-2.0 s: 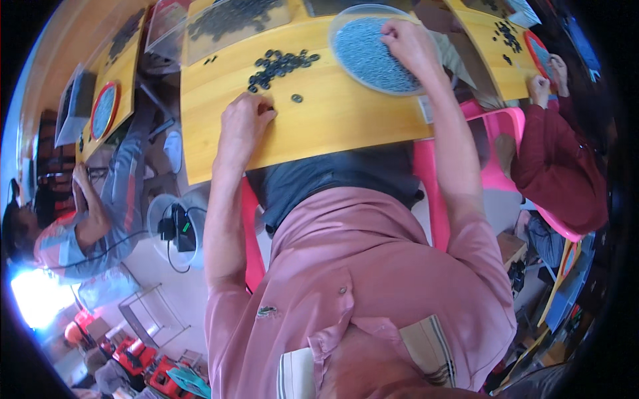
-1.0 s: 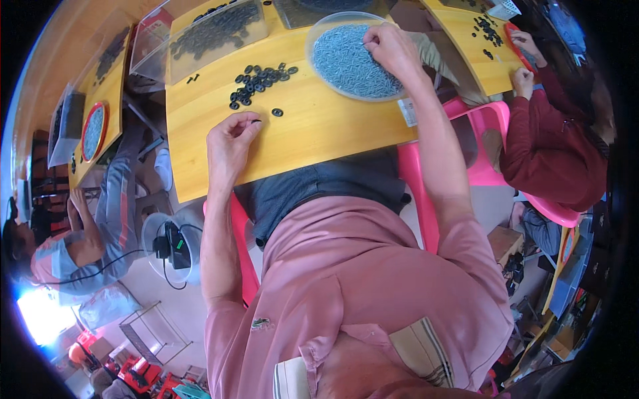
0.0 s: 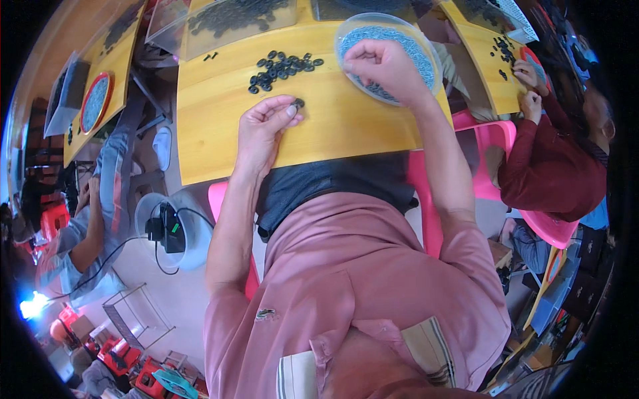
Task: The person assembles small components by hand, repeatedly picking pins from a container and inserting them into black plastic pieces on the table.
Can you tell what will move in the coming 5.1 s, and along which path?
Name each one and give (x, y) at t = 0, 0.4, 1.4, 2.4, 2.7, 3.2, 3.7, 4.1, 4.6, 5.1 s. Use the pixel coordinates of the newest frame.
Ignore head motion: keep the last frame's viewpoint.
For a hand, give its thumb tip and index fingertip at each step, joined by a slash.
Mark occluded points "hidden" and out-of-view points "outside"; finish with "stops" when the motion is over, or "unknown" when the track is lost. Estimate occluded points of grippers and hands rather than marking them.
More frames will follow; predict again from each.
black oval plastic piece: (296, 107) (296, 103) (299, 104) (270, 89) (277, 94) (283, 95) (287, 97) (290, 98) stops
left hand: (290, 109)/(291, 101) (287, 104)/(289, 96) (294, 106)/(294, 99) (264, 94)/(263, 85) (272, 96)/(272, 87) (277, 98)/(279, 89) (282, 99)/(283, 91) (283, 100)/(284, 91) stops
right hand: (348, 66)/(347, 68) (312, 99)/(312, 94) (312, 102)/(312, 97) (303, 100)/(305, 93) (302, 100)/(302, 96) (303, 93)/(299, 96) (305, 89)/(301, 91) (306, 91)/(302, 92) (304, 95)/(300, 97) (303, 94)/(301, 99)

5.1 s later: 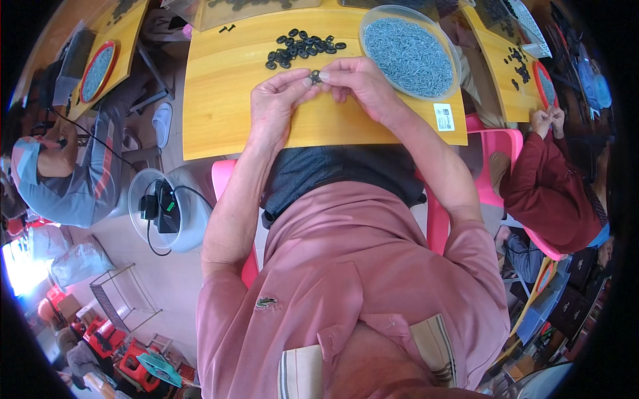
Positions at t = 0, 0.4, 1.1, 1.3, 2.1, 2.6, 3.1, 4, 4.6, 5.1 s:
black oval plastic piece: (316, 75) (317, 77) (321, 86) (319, 92) hidden hidden hidden hidden hidden hidden
black oval plastic piece: (313, 79) (316, 81) (320, 88) (318, 93) hidden hidden hidden hidden hidden hidden
black oval plastic piece: hidden hidden hidden hidden hidden (305, 50) (312, 60) (317, 77) (311, 78) (311, 81)
left hand: (307, 80)/(307, 73) (310, 82)/(309, 75) (328, 94)/(321, 78) (327, 99)/(318, 89) (273, 65)/(272, 58) (241, 64)/(240, 59) (300, 72)/(297, 60) (315, 85)/(314, 74) (311, 85)/(308, 73) (311, 87)/(310, 78)
right hand: (325, 75)/(322, 80) (326, 77)/(324, 83) (326, 81)/(333, 91) (326, 87)/(334, 96) outside (307, 55)/(311, 46) (316, 60)/(317, 60) (327, 76)/(325, 75) (326, 80)/(324, 76) (421, 44)/(422, 37)

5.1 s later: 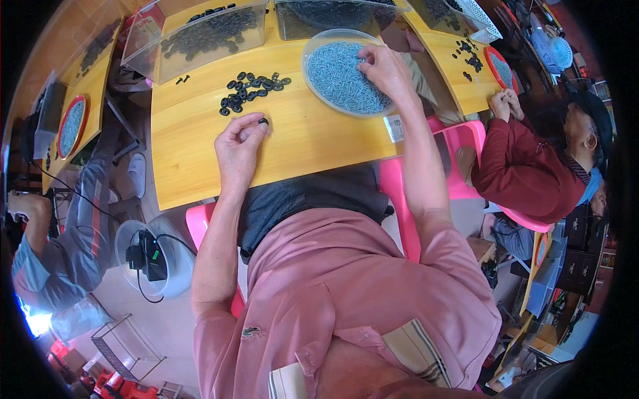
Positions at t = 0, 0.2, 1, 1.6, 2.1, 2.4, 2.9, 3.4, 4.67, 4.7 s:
black oval plastic piece: (263, 121) (266, 123) (280, 133) (276, 128) stops
left hand: (264, 126)/(262, 117) (276, 134)/(276, 128) (275, 135)/(277, 128) (231, 121)/(227, 111) (232, 121)/(229, 115) (233, 107)/(227, 95) (252, 98)/(248, 89) (236, 98)/(235, 92) (266, 110)/(265, 104) (268, 110)/(268, 103)
right hand: (364, 62)/(364, 55) (362, 63)/(363, 59) (358, 69)/(358, 65) (359, 60)/(359, 58) (351, 61)/(350, 55) (350, 62)/(348, 57) (349, 64)/(345, 59) (320, 82)/(317, 78) (302, 95)/(299, 91) (300, 97)/(297, 93)

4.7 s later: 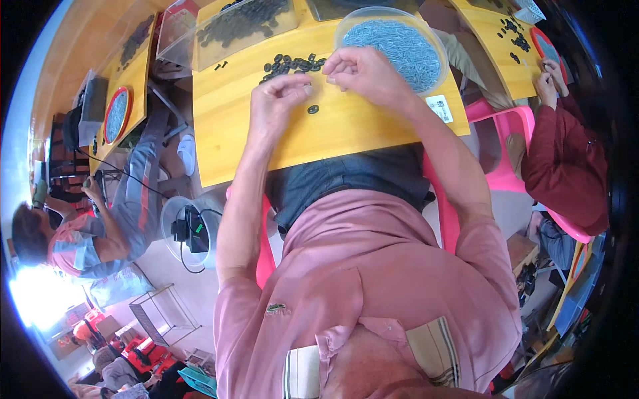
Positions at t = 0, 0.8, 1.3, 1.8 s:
black oval plastic piece: (307, 85) (311, 98) stops
small metal pin: (326, 77) (312, 93) stops
left hand: (305, 92)/(305, 84) (307, 101)/(308, 91) stops
right hand: (334, 78)/(332, 74) (323, 90)/(317, 83) stops

